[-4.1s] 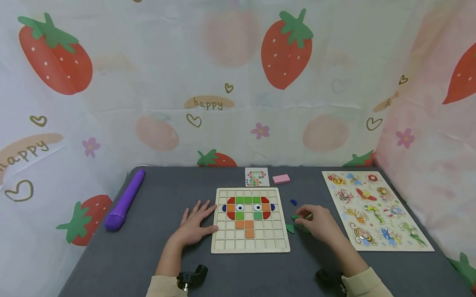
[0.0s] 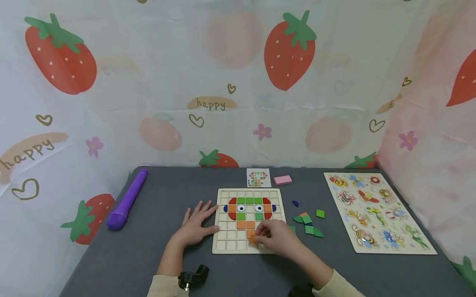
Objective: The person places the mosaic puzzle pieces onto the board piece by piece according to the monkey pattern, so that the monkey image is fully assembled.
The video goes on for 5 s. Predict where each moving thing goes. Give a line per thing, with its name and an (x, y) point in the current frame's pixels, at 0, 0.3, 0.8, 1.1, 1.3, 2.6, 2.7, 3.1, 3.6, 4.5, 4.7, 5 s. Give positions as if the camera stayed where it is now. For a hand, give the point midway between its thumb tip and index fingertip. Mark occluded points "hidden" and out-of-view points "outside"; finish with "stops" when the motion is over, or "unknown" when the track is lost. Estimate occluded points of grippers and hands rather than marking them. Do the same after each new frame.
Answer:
green quarter-circle tile: (292, 229) (292, 229) (292, 229) (292, 229) (292, 228) (292, 225) (293, 223) (293, 220) (278, 221) (260, 234) stops
right hand: (251, 232) (249, 235) (248, 237) (251, 235) (258, 229) (287, 220) (288, 218) (284, 216) (272, 217) (255, 227) stops

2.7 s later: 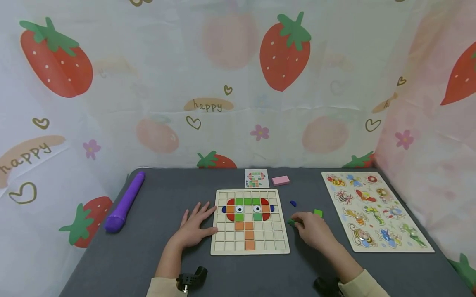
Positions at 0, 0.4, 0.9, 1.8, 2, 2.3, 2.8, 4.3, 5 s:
green quarter-circle tile: (291, 223) (291, 220) (276, 221) (258, 234) stops
green square tile: (305, 219) (305, 219) (305, 219) (305, 219) (305, 219) (305, 219) (305, 219) (304, 220) (289, 218)
right hand: (286, 218) (282, 216) (270, 218) (253, 228) (253, 227) (254, 229) (260, 225) (295, 215) (282, 214)

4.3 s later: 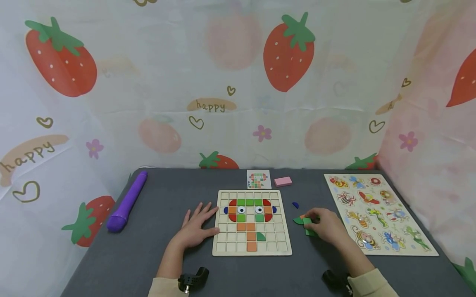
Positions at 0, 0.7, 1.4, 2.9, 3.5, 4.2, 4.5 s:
green square tile: (306, 221) (292, 219) (260, 231) (241, 236) stops
right hand: (297, 217) (284, 215) (255, 224) (239, 230) (261, 224) (285, 222) (294, 223)

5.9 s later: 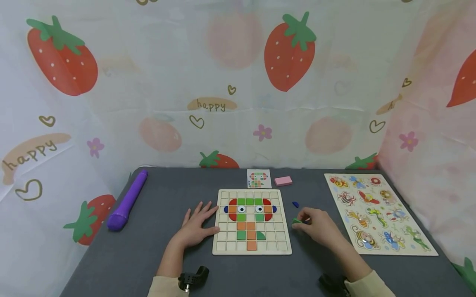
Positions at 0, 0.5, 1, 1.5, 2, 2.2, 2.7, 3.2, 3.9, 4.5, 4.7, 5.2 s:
green square tile: (296, 221) (272, 223) (250, 231) (241, 242) stops
light green square tile: (321, 214) (321, 214) (321, 214) (321, 214) (321, 214) (321, 214) (321, 214) (321, 214) (321, 214) (318, 215) (317, 213) (299, 212)
right hand: (288, 219) (266, 218) (247, 225) (239, 234) (239, 237) (242, 236) (258, 227) (279, 218) (302, 210) (309, 210) (306, 211) (292, 207)

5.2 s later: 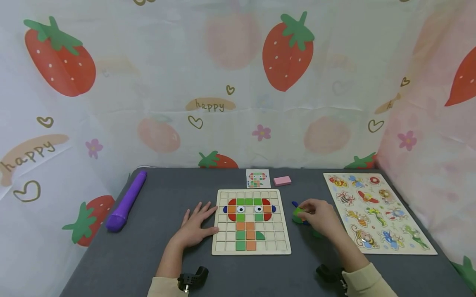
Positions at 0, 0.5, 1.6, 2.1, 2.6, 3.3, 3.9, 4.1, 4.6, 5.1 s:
light green square tile: (298, 212) (279, 208) (231, 232) stops
right hand: (291, 207) (276, 205) (230, 224) (228, 227) (233, 223) (261, 218) (282, 214) (287, 215) stops

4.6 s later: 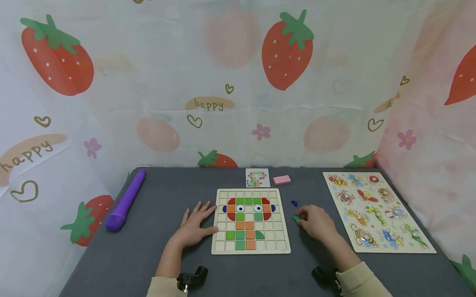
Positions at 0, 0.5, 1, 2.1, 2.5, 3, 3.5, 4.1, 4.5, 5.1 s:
green quarter-circle tile: (296, 218) (297, 218) hidden (233, 222) (230, 227) stops
right hand: (290, 214) (288, 215) (275, 207) (231, 215) (227, 218) (232, 219) (254, 210) (281, 205) (291, 210) (293, 208)

